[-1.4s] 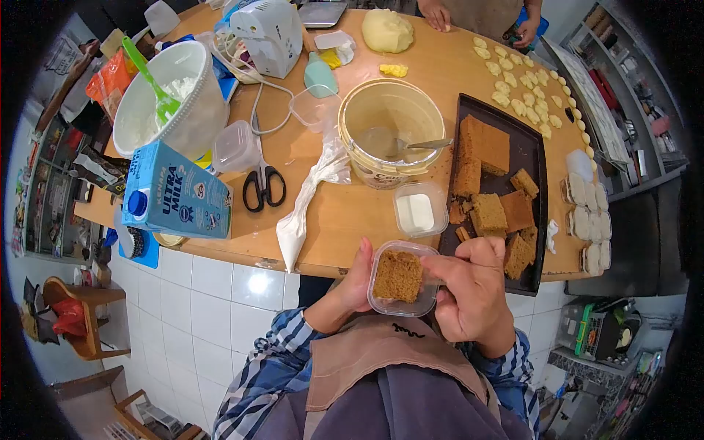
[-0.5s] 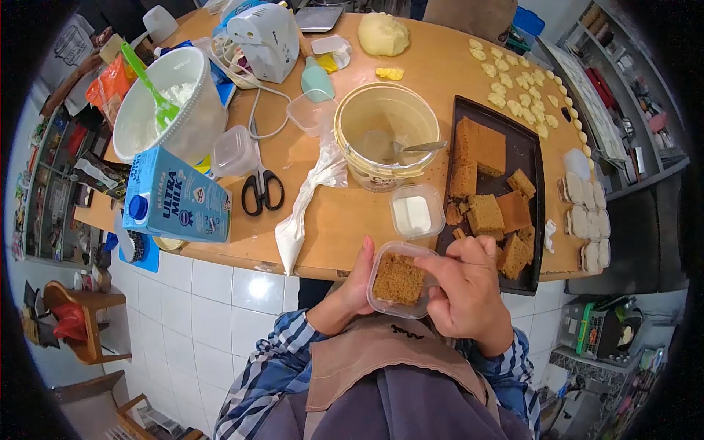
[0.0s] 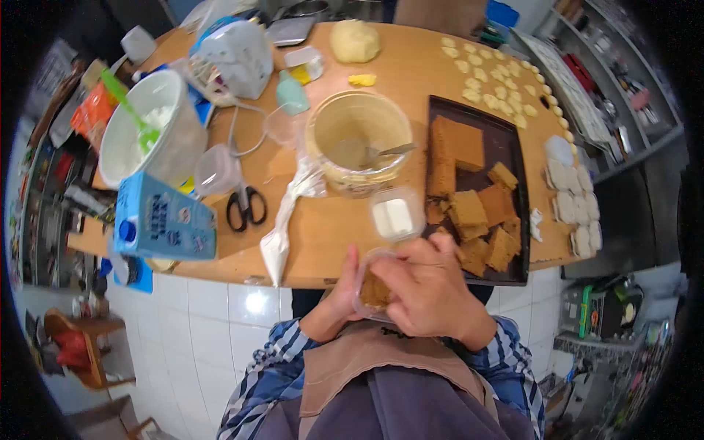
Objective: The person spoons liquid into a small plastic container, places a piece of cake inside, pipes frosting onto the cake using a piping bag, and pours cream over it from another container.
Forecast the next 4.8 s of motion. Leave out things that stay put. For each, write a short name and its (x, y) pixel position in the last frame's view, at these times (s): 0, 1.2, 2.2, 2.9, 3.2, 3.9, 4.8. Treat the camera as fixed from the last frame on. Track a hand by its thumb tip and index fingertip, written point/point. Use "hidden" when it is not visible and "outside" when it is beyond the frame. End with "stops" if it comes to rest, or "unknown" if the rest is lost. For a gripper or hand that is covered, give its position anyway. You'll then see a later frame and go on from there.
small clear plastic container with brown cake: (377, 285) (357, 272) (377, 272) (379, 272) (381, 271) (387, 273) (387, 274)
left hand: (338, 243)/(406, 248) (299, 241)/(366, 239) (325, 260)/(380, 235) (327, 259)/(382, 240) (344, 274)/(385, 238) (375, 276)/(387, 242) (375, 273)/(387, 240)
right hand: (395, 297)/(378, 270) (446, 212)/(446, 212) (406, 260)/(400, 249) (407, 279)/(392, 257) (414, 271)/(399, 251) stops

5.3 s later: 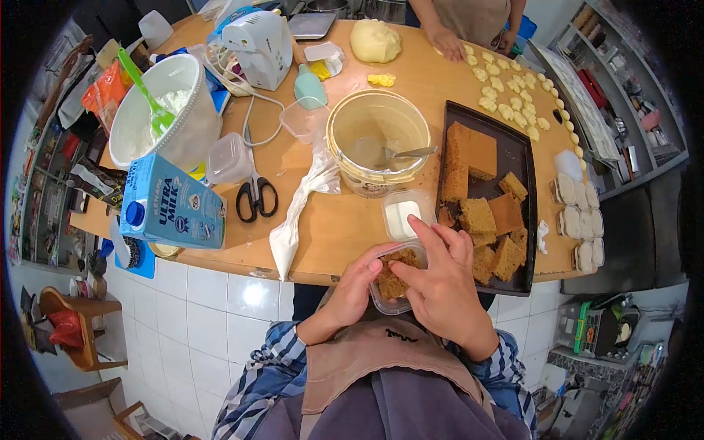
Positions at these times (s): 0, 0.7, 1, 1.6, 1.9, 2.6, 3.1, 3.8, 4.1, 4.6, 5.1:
small clear plastic container with brown cake: (396, 277) (395, 282) (398, 280) (398, 277) (395, 278) (394, 275) (392, 273) (391, 273) (397, 256) (381, 278) (378, 279)
right hand: (412, 286)/(401, 269) (411, 283)/(398, 264) (427, 279)/(412, 261) (420, 297)/(406, 280) (419, 304)/(404, 291) (401, 318)/(397, 301) (422, 297)/(418, 276) (430, 280)/(427, 255) (435, 253)/(442, 217) (404, 324)/(404, 303) (380, 341)/(381, 306)

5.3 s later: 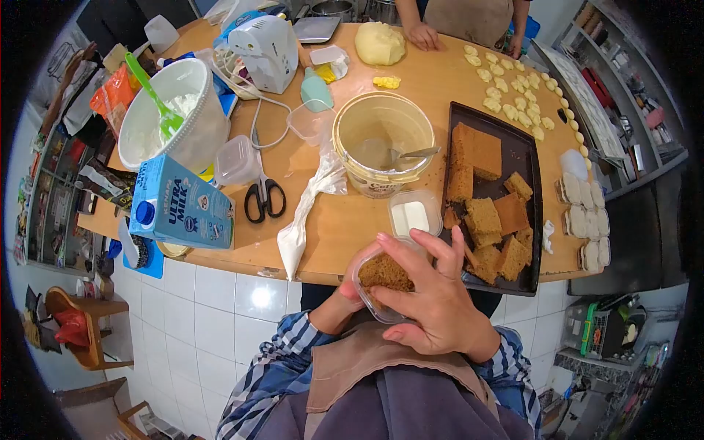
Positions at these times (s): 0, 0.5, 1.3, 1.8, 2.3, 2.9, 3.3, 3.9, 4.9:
small clear plastic container with brown cake: (385, 280) (350, 267) (389, 271) (420, 296) (420, 297) (419, 295) (419, 295) (419, 295) (396, 281)
small clear plastic container of white cream: (414, 213) (414, 213) (463, 222) (455, 254) (440, 257) (434, 255) (432, 256) (446, 238) (455, 247)
left hand: (339, 292)/(406, 240) (279, 269)/(356, 237) (324, 245)/(400, 240) (375, 232)/(432, 232) (385, 233)/(431, 229) (381, 232)/(434, 227) unknown
right hand: (382, 334)/(384, 295) (444, 223)/(451, 213) (488, 228)/(486, 216) (484, 257)/(490, 242) (471, 265)/(478, 246) (467, 267)/(475, 248) (464, 269)/(474, 249) (475, 250)/(485, 234) (482, 261)/(493, 246)

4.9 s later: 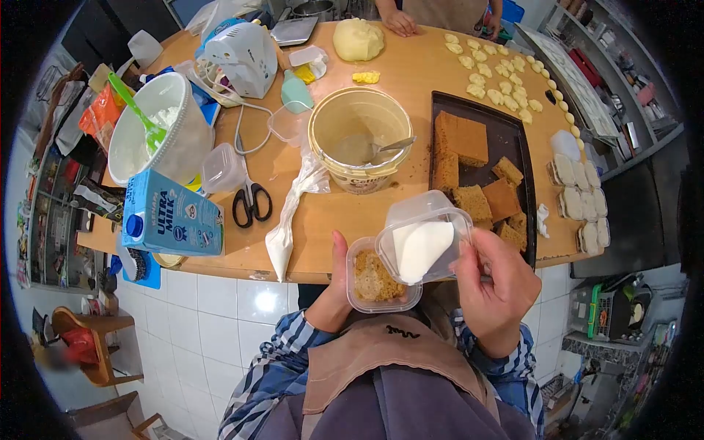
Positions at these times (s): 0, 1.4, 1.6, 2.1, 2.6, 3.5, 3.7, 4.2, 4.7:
small clear plastic container with brown cake: (382, 276) (385, 282) (380, 281) (312, 260) (325, 242) (216, 313) (219, 321) (264, 316) (387, 291)
small clear plastic container of white cream: (425, 238) (420, 222) (418, 222) (394, 222) (390, 214) stops
piping bag of white frosting: (292, 206) (292, 206) (292, 206) (292, 206) (292, 206) (288, 228) (293, 222) (505, 206) (527, 267)
left hand: (320, 229)/(397, 225) (320, 236)/(395, 235) (317, 237)/(391, 237) (245, 277)/(307, 227) (274, 258)/(322, 212) (179, 345)/(209, 272) (182, 356)/(207, 283) (207, 344)/(257, 273) (336, 301)/(384, 250)
right hand: (465, 250)/(474, 234) (459, 232)/(467, 217) (453, 226)/(457, 211) (422, 220)/(418, 216) (460, 173)/(467, 151) (268, 222)/(285, 225) (260, 229)/(273, 219) (536, 214)/(535, 156) (568, 259)/(562, 266)

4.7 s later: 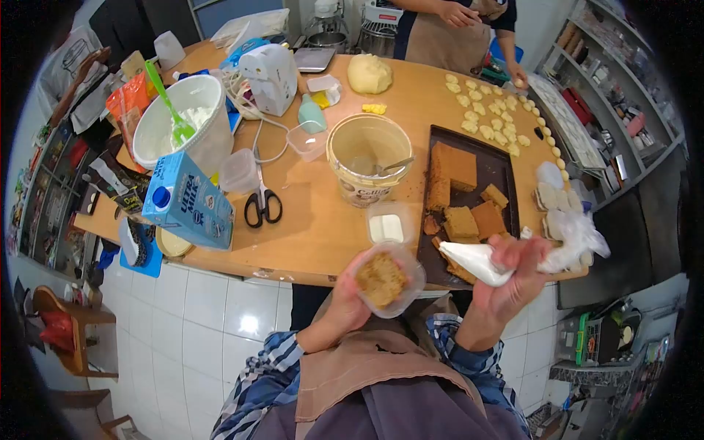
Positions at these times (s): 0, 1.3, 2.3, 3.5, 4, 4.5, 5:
small clear plastic container with brown cake: (387, 279) (418, 286) (412, 287) stops
piping bag of white frosting: (508, 260) (503, 283) (486, 286) (480, 283) (485, 281) stops
left hand: (345, 280)/(385, 248) (400, 307)/(413, 252) (391, 296)/(420, 252) (388, 290)/(421, 256) (387, 286)/(419, 257) (391, 285)/(420, 259) (397, 287)/(422, 257)
right hand: (540, 241)/(537, 250) (491, 273)/(484, 275) (473, 278)/(471, 274) (428, 288)/(456, 293) (434, 279)/(463, 284) (440, 279)/(460, 286) (431, 275)/(457, 285)

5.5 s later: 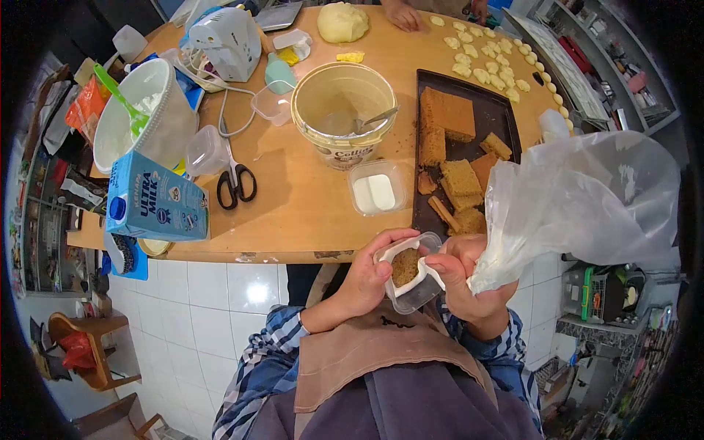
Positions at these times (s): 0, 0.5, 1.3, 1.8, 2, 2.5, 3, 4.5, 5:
small clear plastic container with brown cake: (410, 273) (414, 272) (427, 259) (425, 272) stops
piping bag of white frosting: (495, 266) (501, 269) (540, 260) (516, 244) (509, 246) (506, 254) (509, 252) (494, 262) (523, 258)
left hand: (386, 266)/(416, 232) (388, 262)/(420, 238) (402, 278)/(422, 229) (433, 312)/(430, 236) (433, 311)/(430, 240) (433, 309)/(430, 241) (433, 308)/(429, 239) (431, 305)/(425, 238) (429, 305)/(423, 238)
right hand: (422, 255)/(460, 279) (426, 248)/(464, 275) (534, 237)/(533, 246) (468, 227)/(491, 244) (449, 237)/(478, 248) (440, 245)/(473, 254) (446, 237)/(476, 259) (438, 263)/(467, 253) (479, 239)/(493, 246)

